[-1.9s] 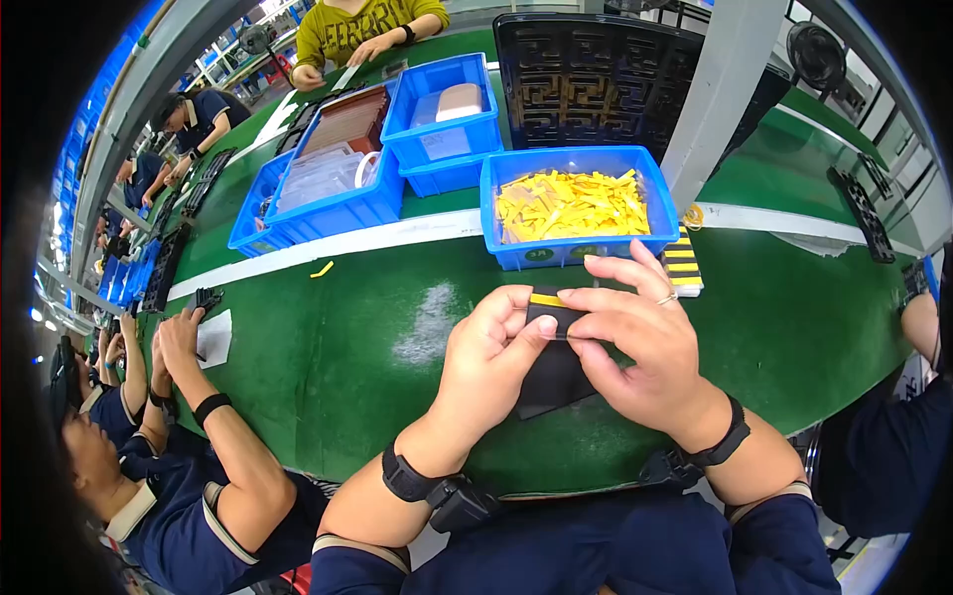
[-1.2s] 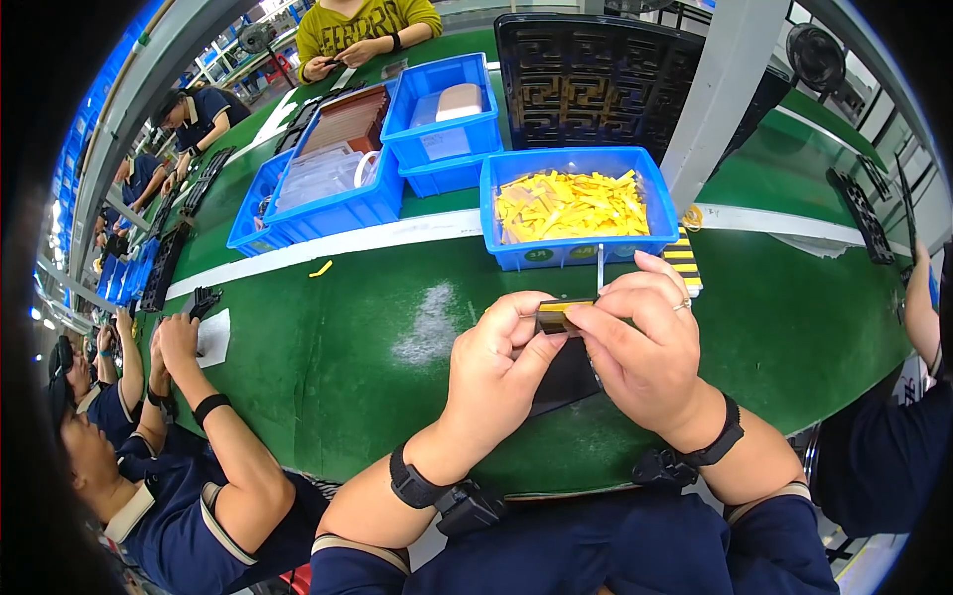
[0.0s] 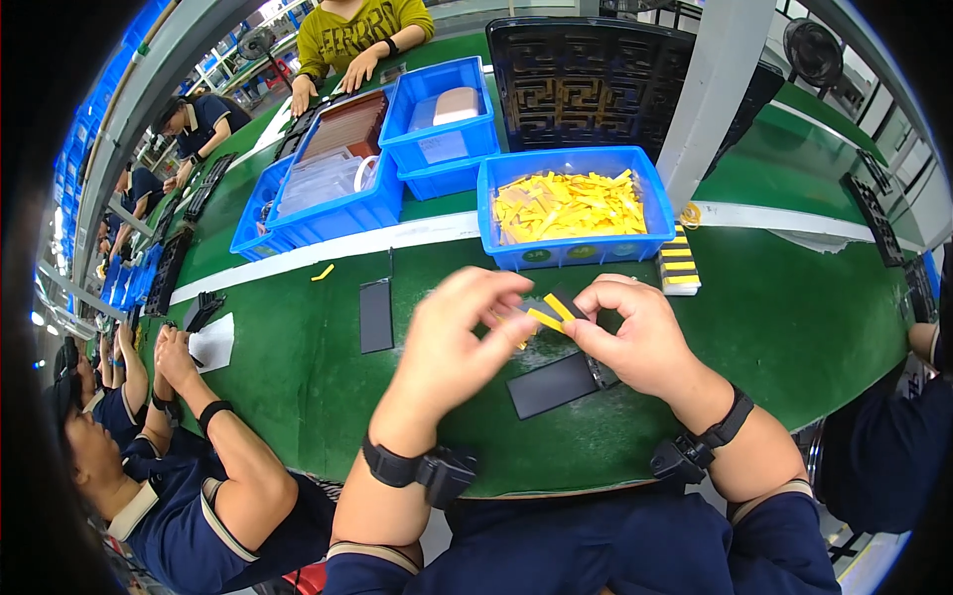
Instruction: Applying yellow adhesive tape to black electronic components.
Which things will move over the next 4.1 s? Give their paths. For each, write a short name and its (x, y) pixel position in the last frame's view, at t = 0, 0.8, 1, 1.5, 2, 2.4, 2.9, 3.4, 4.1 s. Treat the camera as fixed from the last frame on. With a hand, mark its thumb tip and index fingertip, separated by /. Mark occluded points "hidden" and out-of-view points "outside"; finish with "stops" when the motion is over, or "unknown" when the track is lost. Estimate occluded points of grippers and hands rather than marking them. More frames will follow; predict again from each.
black component with flex cable: (554, 385) (554, 385) (577, 376) (556, 350) (558, 351) (557, 353) (547, 349) (540, 350) (551, 345)
yellow adhesive tape strip: (560, 308) (583, 293) (573, 295) (570, 315) (570, 313) (566, 314) (555, 306) (542, 300) (556, 306)
left hand: (527, 325)/(522, 286) (494, 317)/(495, 290) (569, 380)/(566, 338) (556, 333)/(558, 314) (560, 334)/(563, 309) (559, 332)/(563, 312) (545, 326)/(546, 305) (545, 320)/(544, 299) (550, 328)/(544, 298)
right hand: (575, 327)/(584, 317) (599, 290)/(598, 280) (593, 295)/(593, 284) (586, 310)/(581, 300) (585, 308)/(583, 295) (582, 310)/(586, 302) (584, 322)/(590, 307) (575, 342)/(575, 335) (590, 326)/(590, 318)

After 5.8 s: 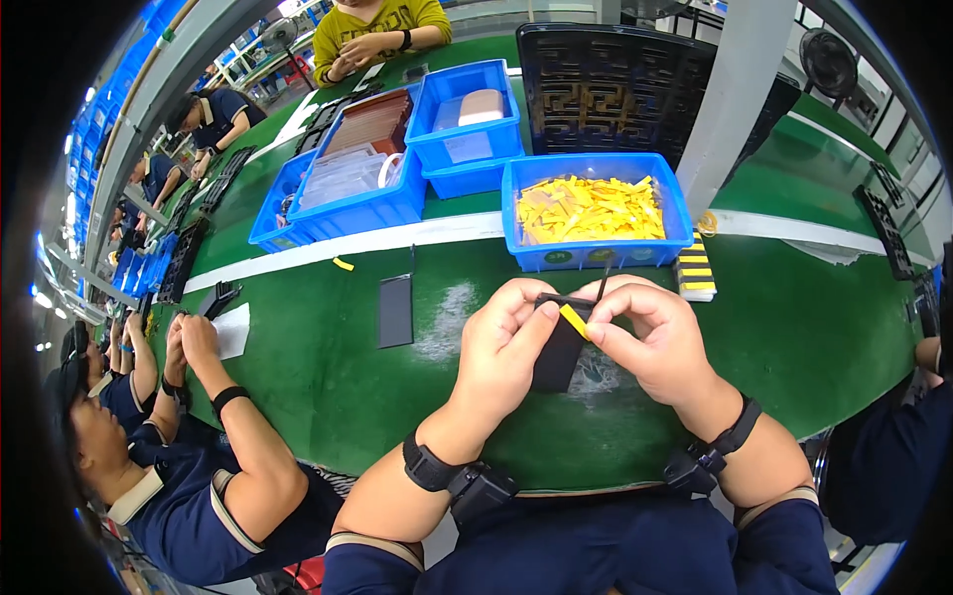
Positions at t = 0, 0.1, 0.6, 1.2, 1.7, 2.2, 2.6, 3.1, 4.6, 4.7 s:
black component with flex cable: (558, 347) (541, 341) (468, 326) (399, 311) stops
small pile of yellow tape backings: (525, 311) (525, 311) (525, 311) (537, 328) (539, 334) (541, 336) (558, 210) hidden hidden hidden
left hand: (549, 305)/(555, 298) (529, 294)/(539, 294) (464, 275)/(450, 248) (524, 325)/(535, 296) (516, 332)/(526, 316) (516, 334)/(520, 322) (532, 229)/(535, 204) (341, 250)/(342, 242) (519, 225)/(524, 227) (516, 227)/(522, 229)
right hand: (591, 336)/(593, 328) (593, 334)/(597, 328) (587, 331)/(592, 326) (589, 323)/(593, 313) (592, 323)/(597, 315) (592, 325)/(597, 318) (586, 334)/(594, 328) (583, 341)/(591, 334) (572, 371)/(580, 363) (571, 371)/(579, 364)

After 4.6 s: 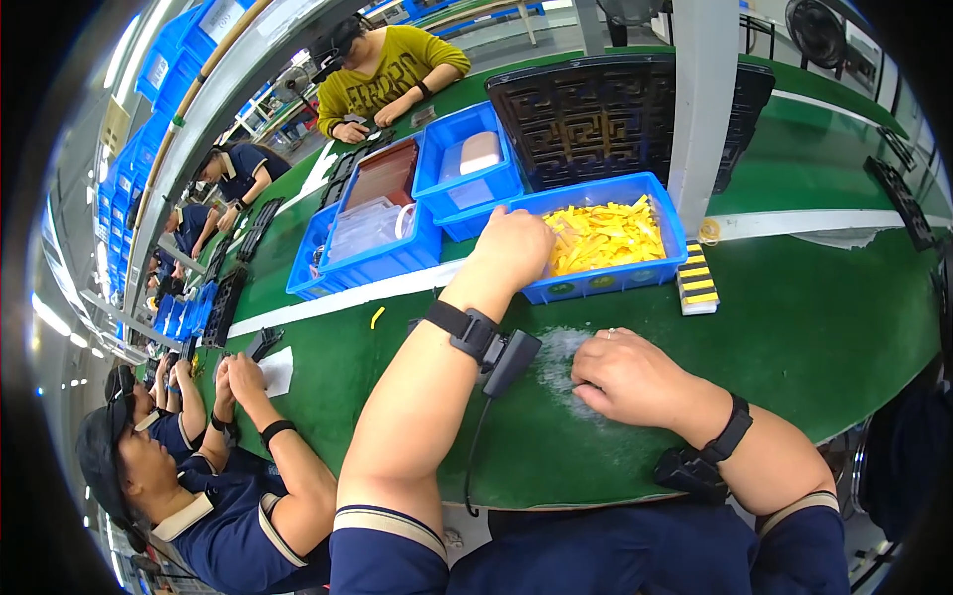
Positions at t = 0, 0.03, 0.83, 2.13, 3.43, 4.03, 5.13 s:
left hand: (532, 257)/(536, 259) (529, 259)/(535, 261) (516, 268)/(534, 269) (528, 268)/(531, 255) (615, 381)/(616, 359) (611, 363)/(620, 348) (613, 385)/(622, 369)
right hand: (585, 391)/(592, 384) (584, 392)/(591, 384) (586, 393)/(592, 386) (570, 393)/(577, 382) (610, 414)/(614, 403) (690, 506)/(690, 498) (695, 415)/(688, 417)

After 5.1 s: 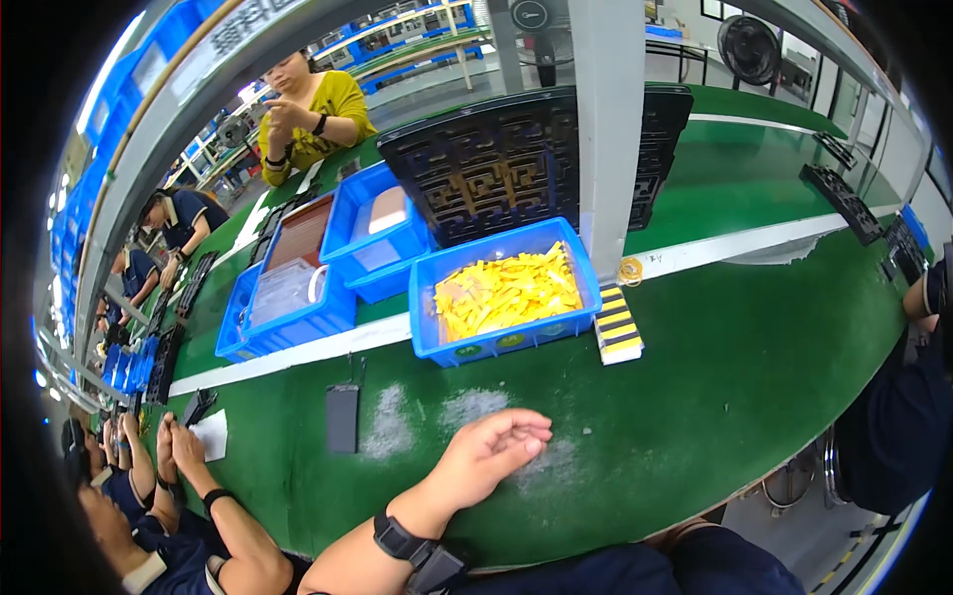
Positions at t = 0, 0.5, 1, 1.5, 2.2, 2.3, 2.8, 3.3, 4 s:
left hand: (534, 444)/(544, 425) (541, 447)/(549, 430) (548, 439)/(554, 424) (529, 422)/(536, 410) (522, 440)/(528, 425) (520, 442)/(525, 429) (509, 432)/(516, 420) (508, 413)/(514, 403) (522, 428)/(529, 415)
right hand: (642, 449)/(635, 452) (652, 420)/(641, 423) (691, 401)/(678, 402) (827, 419)/(827, 411) (762, 234)/(759, 229) (749, 255)/(745, 251) (738, 251)/(737, 250) (722, 257)/(721, 256) (720, 263)/(717, 264)

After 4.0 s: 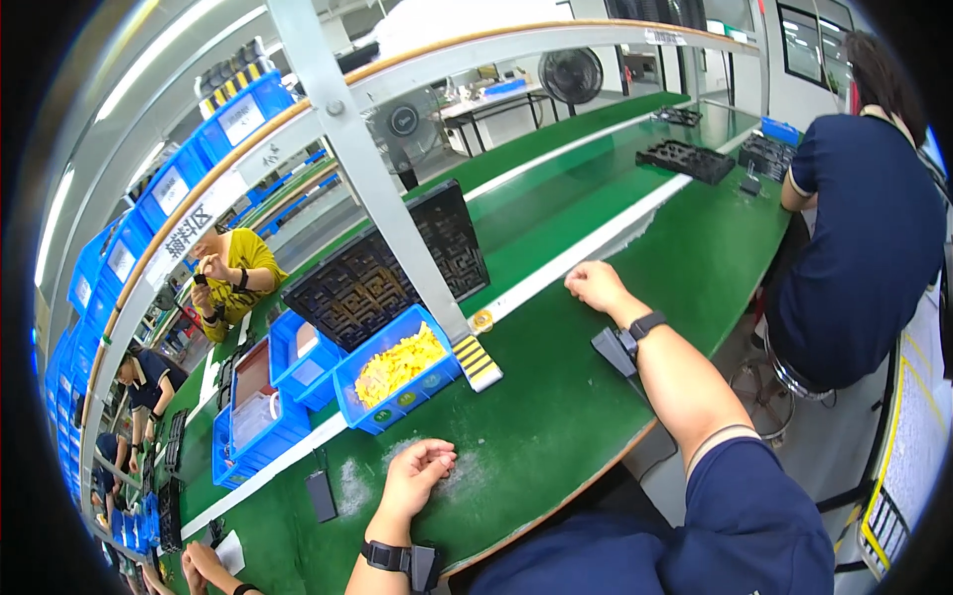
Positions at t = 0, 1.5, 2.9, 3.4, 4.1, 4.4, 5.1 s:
left hand: (447, 458)/(450, 449) (515, 439)/(512, 412) (492, 479)/(495, 463) stops
right hand: (570, 283)/(570, 285) (414, 326)/(409, 324) (529, 312)/(531, 313) (523, 316)/(526, 317) (524, 323)/(526, 321) (518, 322)/(519, 324) (510, 319)/(513, 324)

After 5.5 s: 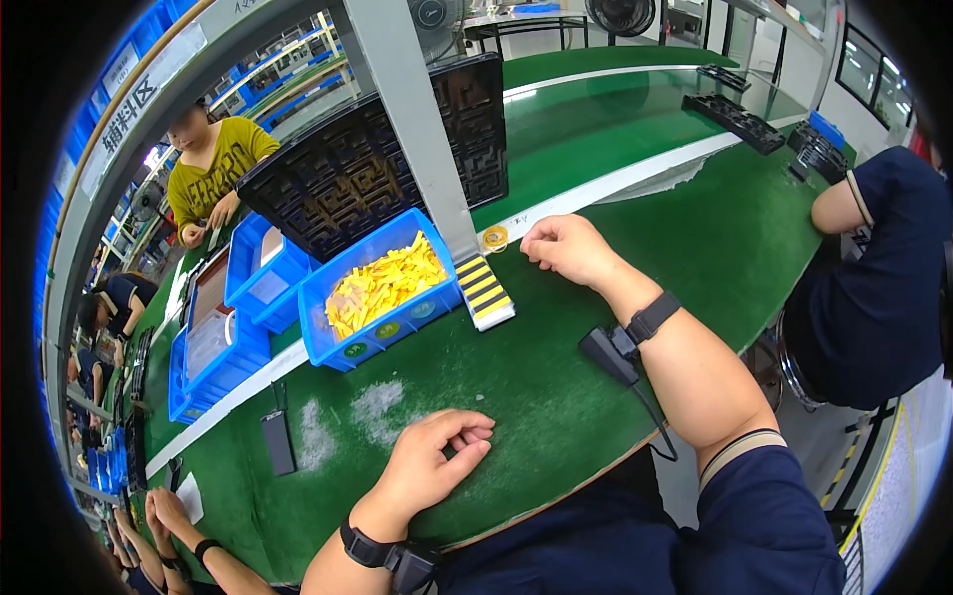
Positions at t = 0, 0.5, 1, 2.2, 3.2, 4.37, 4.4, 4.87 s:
stack of black components with flex cables: hidden hidden (805, 167) (732, 203) (390, 409) (368, 392) stops
left hand: (484, 447)/(488, 425) (463, 444)/(465, 429) (447, 436)/(448, 434) (457, 408)/(462, 407) (397, 435)/(427, 402) (386, 418)/(375, 405) stops
right hand: (525, 247)/(526, 250) (589, 192)/(590, 193) (777, 163)/(782, 161) (739, 211)/(735, 193) (377, 441)/(341, 354) (424, 294)/(410, 272) stops

